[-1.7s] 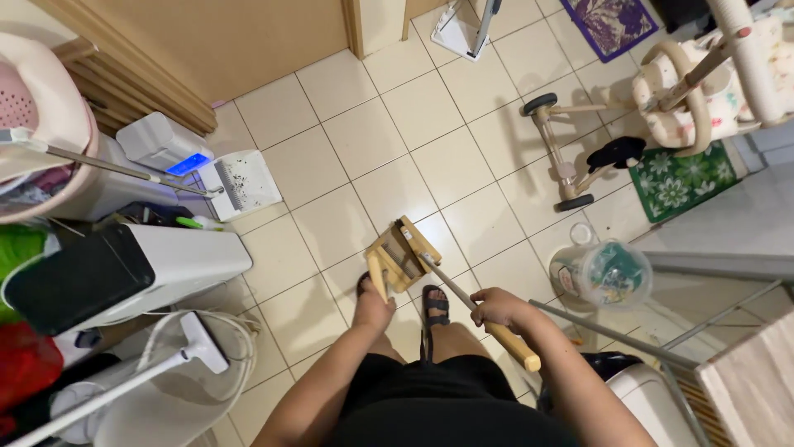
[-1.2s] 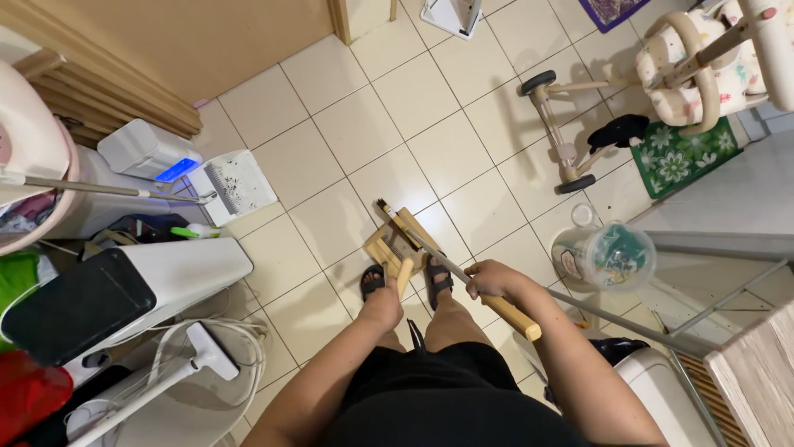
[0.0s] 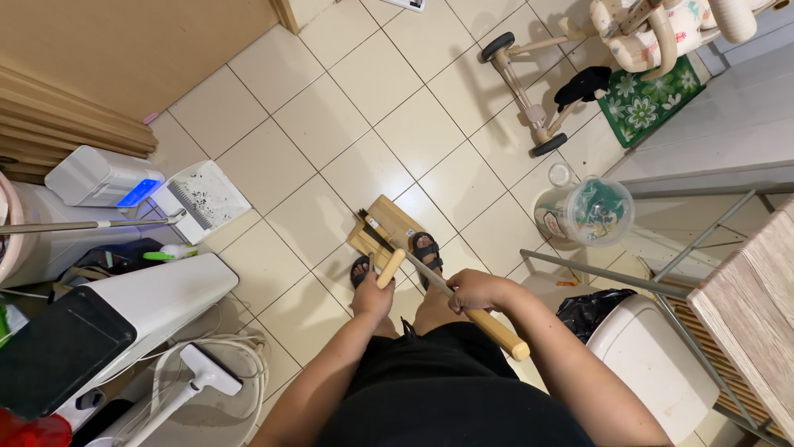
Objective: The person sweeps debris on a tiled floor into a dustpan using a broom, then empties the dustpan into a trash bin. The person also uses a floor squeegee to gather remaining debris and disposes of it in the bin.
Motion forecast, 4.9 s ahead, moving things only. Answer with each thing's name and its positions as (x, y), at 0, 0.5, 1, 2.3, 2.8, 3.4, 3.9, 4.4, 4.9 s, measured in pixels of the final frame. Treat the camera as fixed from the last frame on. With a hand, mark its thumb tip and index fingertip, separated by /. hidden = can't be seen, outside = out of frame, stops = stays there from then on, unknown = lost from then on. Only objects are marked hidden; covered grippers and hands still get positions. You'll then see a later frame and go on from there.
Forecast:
yellow broom with metal shaft: (429, 274) (441, 278) (419, 304) (403, 305) (393, 316) (383, 312) (379, 309) (371, 304) (365, 276)
left hand: (395, 282)/(384, 282) (374, 257)/(374, 260) (356, 259)/(357, 264) (373, 296)/(371, 272) (385, 315)/(376, 278) (381, 304)/(383, 273) (383, 305)/(384, 275) (377, 298)/(376, 271) (365, 275)/(355, 258)
right hand: (458, 311)/(446, 295) (476, 312)/(463, 292) (446, 325)/(428, 329) (407, 330)/(421, 334) (394, 332)/(400, 330) (378, 329)/(388, 329) (374, 327)/(379, 319) (383, 307)/(375, 282) (373, 284)/(368, 275)

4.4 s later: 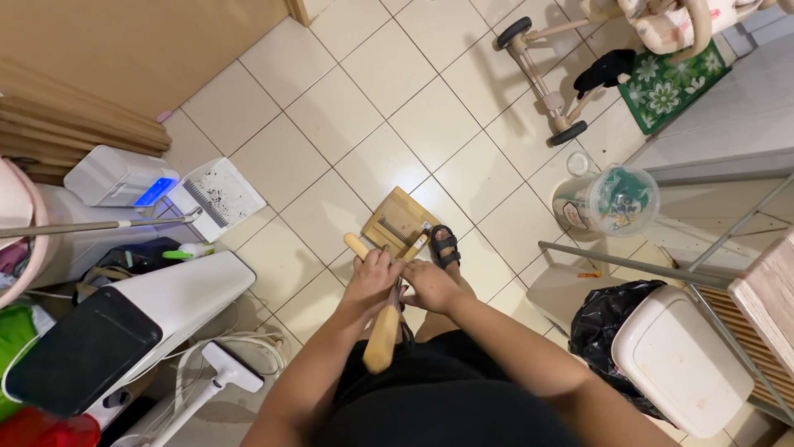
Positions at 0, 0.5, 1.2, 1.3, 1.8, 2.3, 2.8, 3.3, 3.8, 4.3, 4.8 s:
yellow broom with metal shaft: (396, 296) (388, 267) (489, 305) (516, 328) outside outside outside outside outside outside outside
yellow long-handled dustpan: (396, 227) (406, 226) (410, 256) (428, 271) (589, 435) outside outside outside outside outside outside
left hand: (402, 289)/(399, 262) (388, 267)/(378, 249) (445, 316)/(454, 292) (468, 335)/(477, 305) outside outside outside outside outside outside outside
right hand: (407, 298)/(398, 273) (396, 275)/(391, 266) (467, 305)/(467, 292) (490, 325)/(492, 310) outside outside outside outside outside outside outside

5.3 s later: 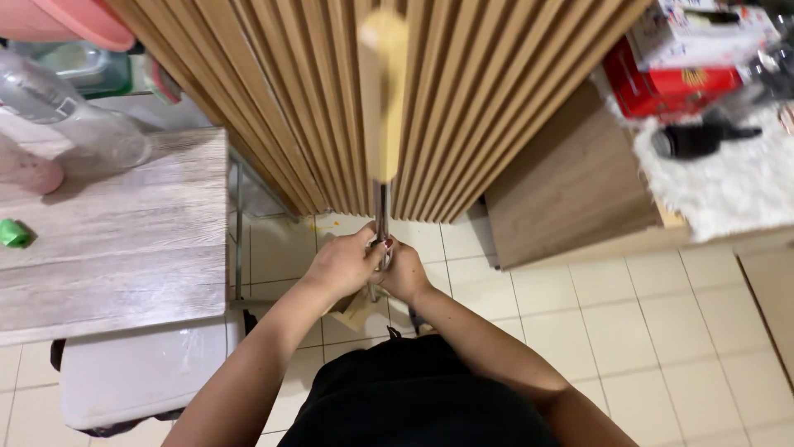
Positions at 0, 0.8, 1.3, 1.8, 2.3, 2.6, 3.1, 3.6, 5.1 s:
yellow broom with metal shaft: (383, 209) (410, 169) (396, 118) (350, 111) (347, 113) (353, 110) (352, 96) (359, 108) (293, 283)
yellow long-handled dustpan: (356, 307) (392, 269) (346, 221) (344, 217) (341, 208) (346, 202) (346, 199) (345, 208) (333, 260)
left hand: (385, 245)/(377, 229) (399, 225)/(369, 198) (383, 196)/(364, 185) (368, 189)/(351, 186) (364, 193)/(352, 183) (367, 198)/(351, 193) (362, 199)/(355, 199) (364, 206)/(344, 194) outside
right hand: (359, 271)/(374, 242) (403, 204)/(391, 178) (369, 128)/(381, 144) (334, 138)/(343, 144) (336, 140)/(343, 145) (346, 137)/(350, 136) (354, 123)/(353, 123) (359, 125)/(352, 104) outside

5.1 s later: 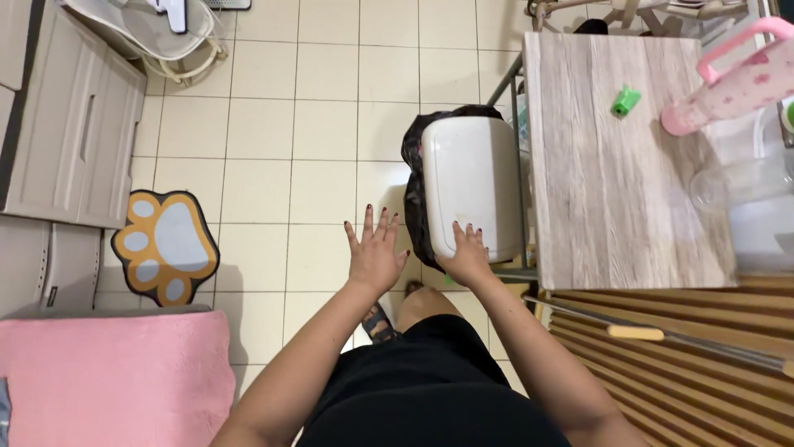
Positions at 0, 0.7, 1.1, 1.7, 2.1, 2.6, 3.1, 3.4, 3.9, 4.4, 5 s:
white long-handled dustpan: hidden outside outside outside outside outside outside outside (358, 33) (393, 160) (425, 200)
left hand: (405, 254)/(394, 216) (362, 110)/(360, 78) outside outside outside outside outside outside outside outside (473, 48)/(491, 64)
right hand: (438, 258)/(459, 221) (403, 157)/(420, 126) (345, 20)/outside outside outside outside outside outside outside (310, 68)/(307, 72) (396, 145)/(392, 155)

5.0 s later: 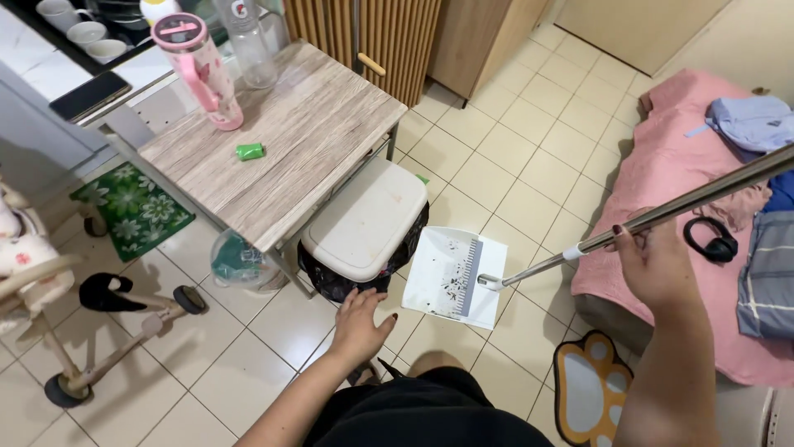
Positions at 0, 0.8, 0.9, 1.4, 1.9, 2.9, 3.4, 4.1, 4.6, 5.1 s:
white long-handled dustpan: (459, 278) (455, 255) (454, 252) (461, 236) (422, 231) (417, 265) (413, 264) (412, 267) (399, 278) (413, 276)
left hand: (392, 320)/(383, 295) (381, 271)/(375, 249) (381, 271)/(375, 248) (383, 274)/(378, 255) (381, 274)/(377, 253) (393, 207)/(395, 205) (389, 202)/(388, 202) (392, 202)/(391, 201) (394, 213)/(391, 211) (394, 211)/(391, 211)
right hand: (620, 234)/(631, 228) (597, 176)/(611, 168) (594, 169)/(613, 162) (627, 120)/(646, 106) (454, 68)/(469, 57) (392, 246)/(418, 213) (420, 241)/(449, 226) (428, 238)/(454, 235) (423, 237)/(442, 237) (428, 252)/(448, 256)

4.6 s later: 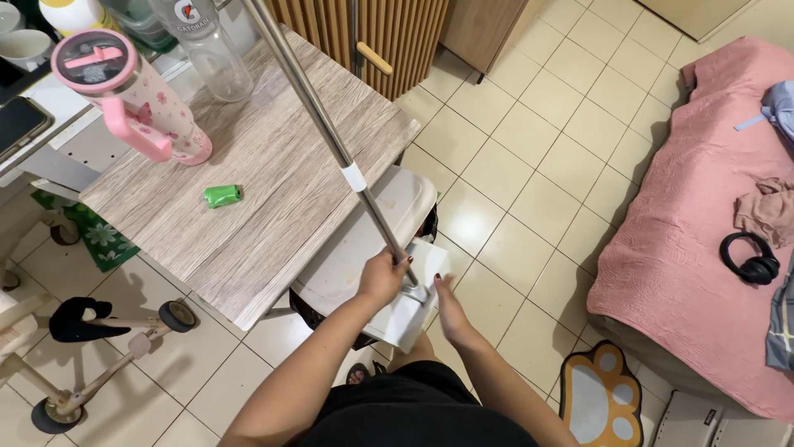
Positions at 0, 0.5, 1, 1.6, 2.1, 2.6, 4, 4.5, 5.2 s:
white long-handled dustpan: (411, 294) (425, 294) (422, 290) (433, 319) (430, 331) (482, 374) (552, 306) (550, 274) (538, 278)
left hand: (410, 263)/(405, 259) (410, 262)/(406, 259) (412, 263)/(409, 261) (448, 280)/(447, 276) (452, 374)/(451, 335) (401, 398)/(402, 369) (484, 375)/(468, 360) (485, 310)/(476, 292) (461, 316)/(450, 301)
right hand: (441, 279)/(462, 271) (447, 290)/(468, 288) (490, 287)/(518, 291) (449, 277)/(480, 228) (528, 278)/(532, 257) (604, 334)/(618, 319) (578, 321)/(577, 325) (605, 311)/(610, 312) (468, 298)/(473, 281)

